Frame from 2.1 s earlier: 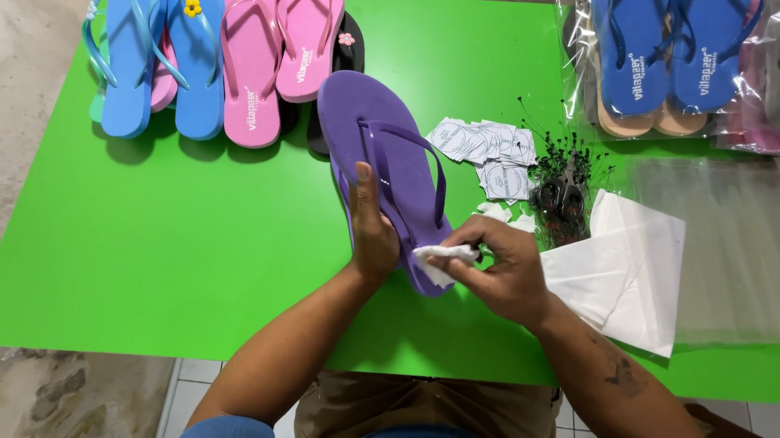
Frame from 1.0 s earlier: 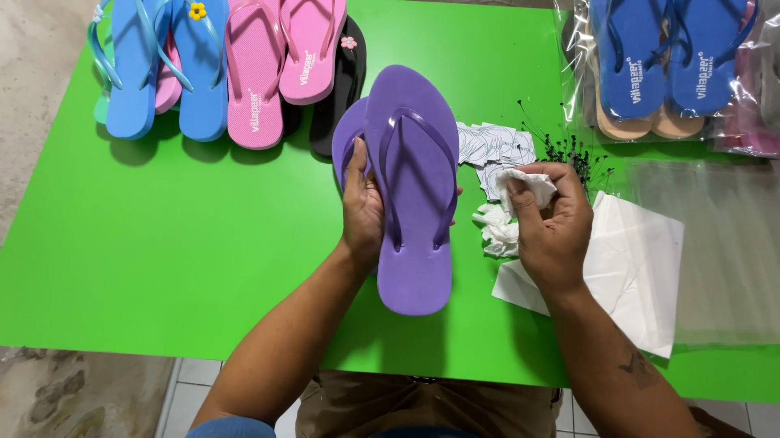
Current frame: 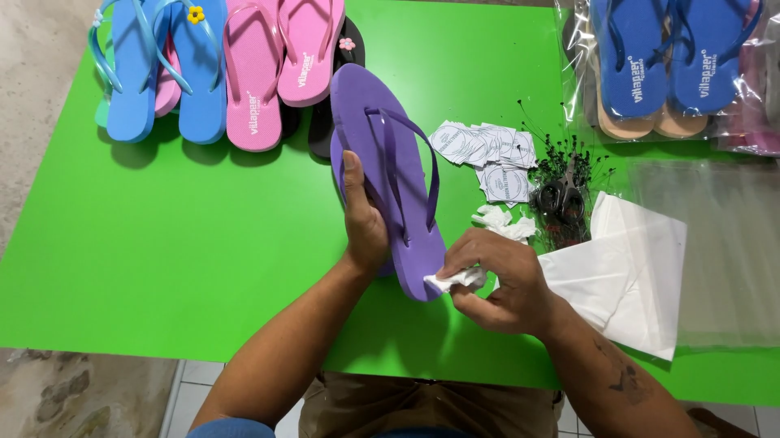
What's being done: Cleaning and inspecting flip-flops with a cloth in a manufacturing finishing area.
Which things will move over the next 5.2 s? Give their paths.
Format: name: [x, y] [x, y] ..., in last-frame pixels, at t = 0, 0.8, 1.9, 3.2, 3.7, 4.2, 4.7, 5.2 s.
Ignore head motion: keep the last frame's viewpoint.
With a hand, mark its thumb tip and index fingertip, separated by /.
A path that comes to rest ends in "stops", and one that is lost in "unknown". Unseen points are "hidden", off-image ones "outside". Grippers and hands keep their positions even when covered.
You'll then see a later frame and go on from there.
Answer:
purple flip-flop (right foot): [390, 183] [428, 206] [478, 195] [453, 229] stops
purple flip-flop (left foot): [345, 183] [345, 183] [391, 199] [384, 231] stops
crumpled white cloth: [456, 281] [570, 178] [575, 199] stops
left hand: [351, 162]/[388, 135] [419, 165]/[418, 161] [359, 167]/[357, 154] [341, 145]/[347, 163] stops
right hand: [449, 278]/[445, 278] [569, 176]/[581, 182] [504, 196]/[500, 174] [601, 138]/[596, 133] [564, 136]/[565, 137] [568, 130]/[568, 129] [549, 131]/[549, 130] [573, 117]/[589, 107]

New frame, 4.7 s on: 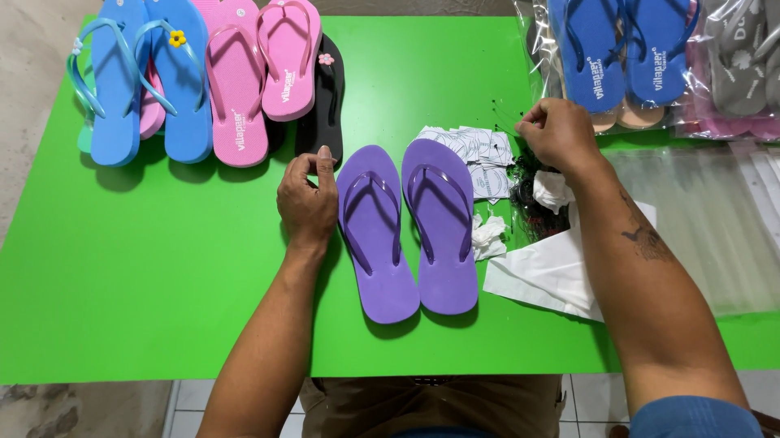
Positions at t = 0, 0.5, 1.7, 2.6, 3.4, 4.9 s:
thin black loop tag fastener: hidden hidden [537, 106] [620, 42] [558, 84] [432, 220]
left hand: [324, 149]/[331, 169] [324, 151]/[333, 167] [323, 149]/[332, 167] [323, 150]/[332, 166] [324, 148]/[333, 167] [436, 223]/[422, 223]
right hand: [523, 130]/[523, 129] [544, 115]/[557, 104] [544, 75]/[546, 73] [619, 40]/[628, 30] [556, 84]/[566, 85] [441, 230]/[440, 189]

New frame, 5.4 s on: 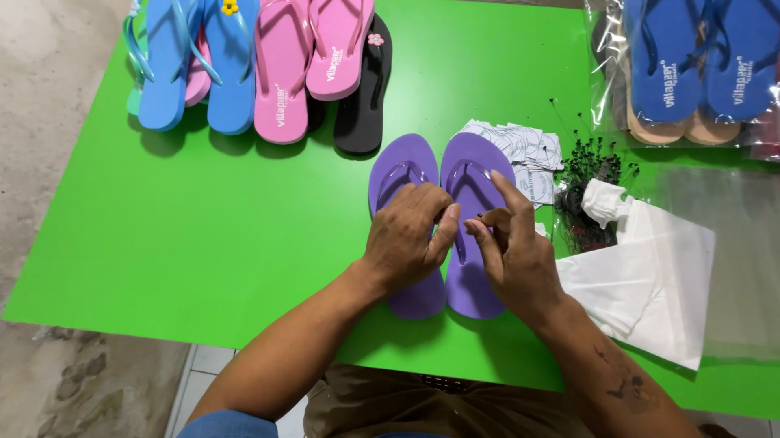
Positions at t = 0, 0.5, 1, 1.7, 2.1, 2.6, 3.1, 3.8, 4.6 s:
thin black loop tag fastener: [468, 220] [457, 215] [466, 206] [457, 200] [458, 200] [448, 210] [442, 208] stops
left hand: [456, 206]/[443, 219] [457, 202]/[442, 216] [434, 174]/[424, 186] [430, 213]/[425, 198] [422, 202]/[418, 196] [416, 201]/[409, 201] [417, 203]/[410, 208] [416, 187]/[422, 179] [429, 202]/[422, 199]
right hand: [474, 224]/[496, 177] [462, 223]/[465, 210] [492, 207]/[493, 208] [475, 201]/[473, 194] [482, 201]/[480, 195] [464, 216]/[463, 209] [462, 218]/[455, 212] [463, 208]/[464, 207] [460, 209]/[461, 209]

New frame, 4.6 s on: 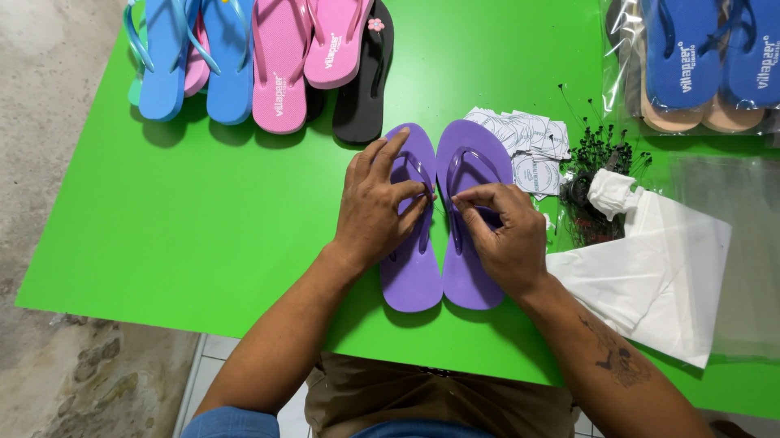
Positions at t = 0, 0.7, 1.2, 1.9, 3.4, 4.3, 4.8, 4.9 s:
left hand: [429, 193]/[422, 190] [442, 193]/[443, 190] stops

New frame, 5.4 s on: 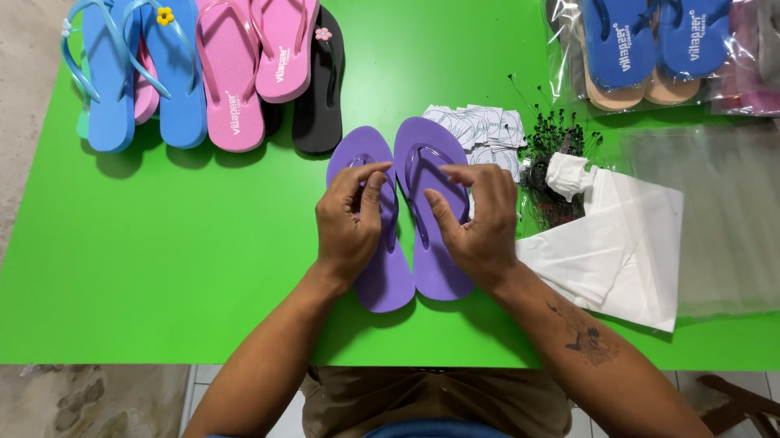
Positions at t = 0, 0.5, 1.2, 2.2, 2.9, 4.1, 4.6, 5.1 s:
purple flip-flop (right foot): [435, 208] [437, 209] [439, 212] [440, 207] [431, 113] [423, 122] stops
purple flip-flop (left foot): [370, 218] [371, 219] [374, 219] [384, 217] [375, 120] [368, 132] stops
clear plastic bag with white header: hidden hidden hidden hidden hidden [575, 286] [553, 275] [322, 250]
left hand: [377, 171]/[390, 160] [421, 201]/[391, 159] [419, 201]/[398, 163] [402, 196]/[400, 156] [398, 93]/[388, 62] [490, 270]/[483, 235] [401, 254]/[399, 251] [337, 246]/[298, 199]
right hand: [431, 191]/[444, 170] [441, 186]/[453, 180] [442, 192]/[448, 183] [448, 203]/[459, 176] [669, 194]/[685, 192] [656, 262]/[735, 251] [678, 277]/[667, 281] [425, 243]/[434, 257]

